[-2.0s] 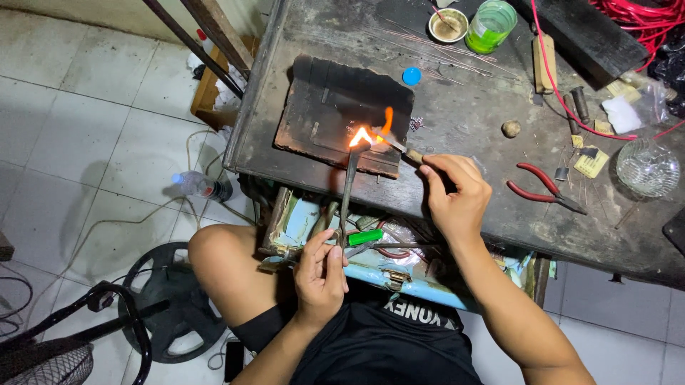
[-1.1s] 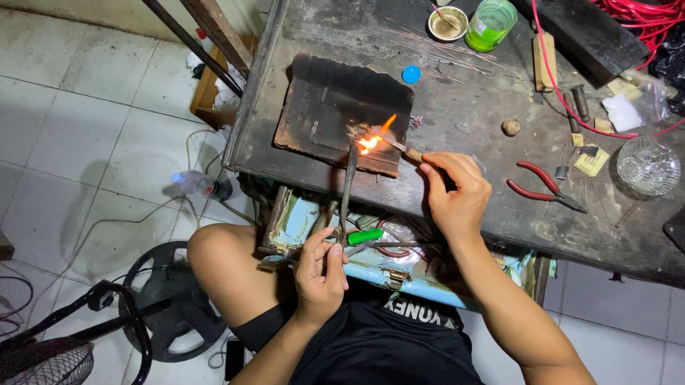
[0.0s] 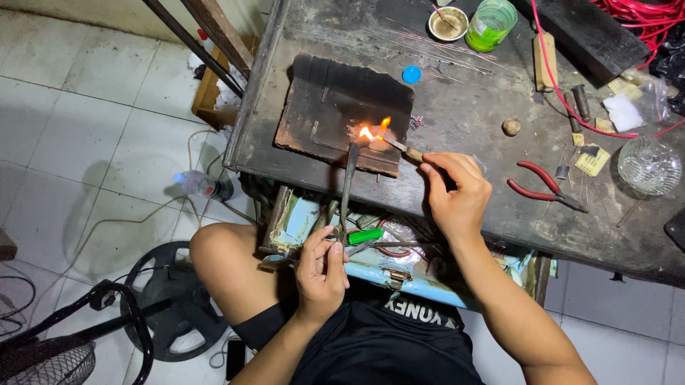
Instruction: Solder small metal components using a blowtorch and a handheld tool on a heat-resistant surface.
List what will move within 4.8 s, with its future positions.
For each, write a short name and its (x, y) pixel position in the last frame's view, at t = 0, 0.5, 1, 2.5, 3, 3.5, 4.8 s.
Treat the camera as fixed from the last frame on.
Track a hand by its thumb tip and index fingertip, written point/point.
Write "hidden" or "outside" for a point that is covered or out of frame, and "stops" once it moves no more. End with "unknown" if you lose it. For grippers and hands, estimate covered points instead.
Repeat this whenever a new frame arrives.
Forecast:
metal blowtorch with bent nozzle: (345, 201) (339, 193) (348, 193) (333, 193) (323, 191) stops
wooden-handled soldering tweezers: (412, 153) (416, 151) (416, 151) (417, 153) (422, 153) stops
left hand: (336, 249)/(334, 230) (331, 243)/(328, 223) (338, 240)/(335, 220) (330, 242)/(324, 223) (324, 240)/(316, 222) stops
right hand: (426, 162)/(424, 160) (432, 160)/(430, 159) (430, 159)/(428, 158) (430, 162)/(428, 159) (435, 161)/(434, 161) (435, 163)/(434, 161) (440, 164)/(441, 163)

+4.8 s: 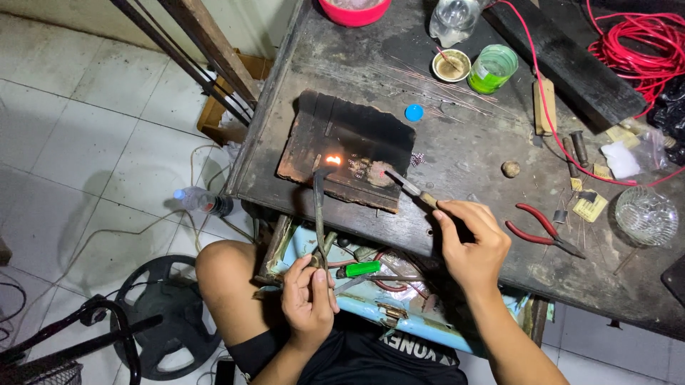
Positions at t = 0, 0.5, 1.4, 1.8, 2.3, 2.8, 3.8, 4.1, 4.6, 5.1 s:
metal blowtorch with bent nozzle: (319, 225) (319, 225) (318, 233) (320, 239) (327, 244) (318, 249) (330, 256) (336, 257) (346, 263) (342, 262)
wooden-handled soldering tweezers: (425, 198) (408, 206) (406, 211) (400, 214) (400, 218) (411, 203) (419, 200) stops
left hand: (319, 276)/(312, 258) (319, 277)/(312, 259) (317, 285)/(310, 264) (319, 291)/(312, 271) (319, 297)/(314, 275) (318, 304)/(312, 282) (328, 309)/(324, 286) (332, 310)/(327, 289) (340, 315)/(335, 297) (337, 314)/(332, 294)
right hand: (439, 209)/(439, 207) (418, 219)/(420, 217) (416, 224)/(418, 221) (411, 225)/(411, 224) (410, 229)/(410, 228) (424, 214)/(423, 214) (435, 210)/(432, 209) stops

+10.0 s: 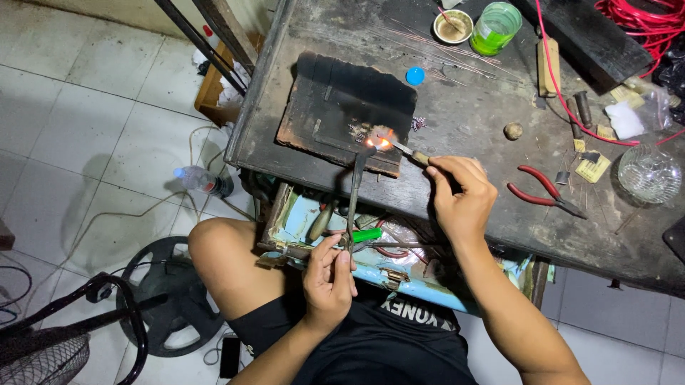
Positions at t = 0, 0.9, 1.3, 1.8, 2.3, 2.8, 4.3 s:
metal blowtorch with bent nozzle: (352, 209) (333, 190) (331, 190) (331, 188) stops
wooden-handled soldering tweezers: (417, 157) (419, 155) (420, 152) (430, 149) stops
left hand: (345, 258)/(340, 238) (329, 240)/(324, 223) (328, 239)/(321, 220) (328, 236)/(321, 220) stops
right hand: (433, 166)/(430, 165) (433, 164)/(431, 163) (434, 161)/(431, 160) (444, 158)/(443, 158) stops

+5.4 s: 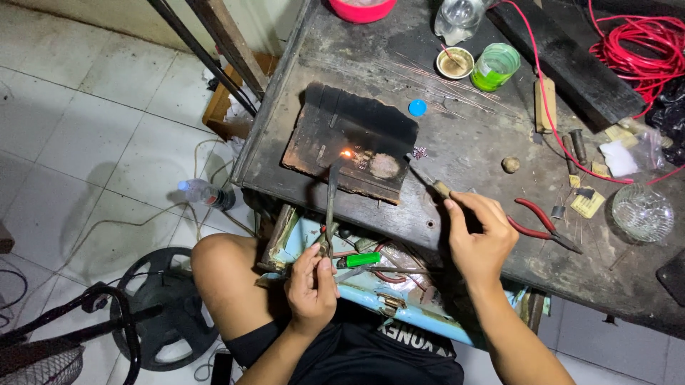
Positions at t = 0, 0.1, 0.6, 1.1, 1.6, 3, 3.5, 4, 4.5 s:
metal blowtorch with bent nozzle: (330, 216) (328, 216) (324, 223) (325, 228) (323, 227) (344, 238) stops
wooden-handled soldering tweezers: (439, 187) (430, 190) (406, 197) (395, 199) (418, 206) (423, 192) (422, 188) (420, 190) (428, 193)
left hand: (325, 264)/(320, 247) (325, 264)/(318, 245) (320, 272)/(316, 252) (317, 275)/(312, 253) (316, 276)/(312, 255) (336, 289)/(332, 269) stops
right hand: (452, 199)/(452, 197) (442, 201)/(442, 199) (417, 207)/(416, 205) (405, 208)/(404, 207) (430, 216)/(431, 214) (436, 203)/(434, 202) (434, 198)/(433, 196) (433, 200)/(430, 200) (442, 203)/(439, 201)

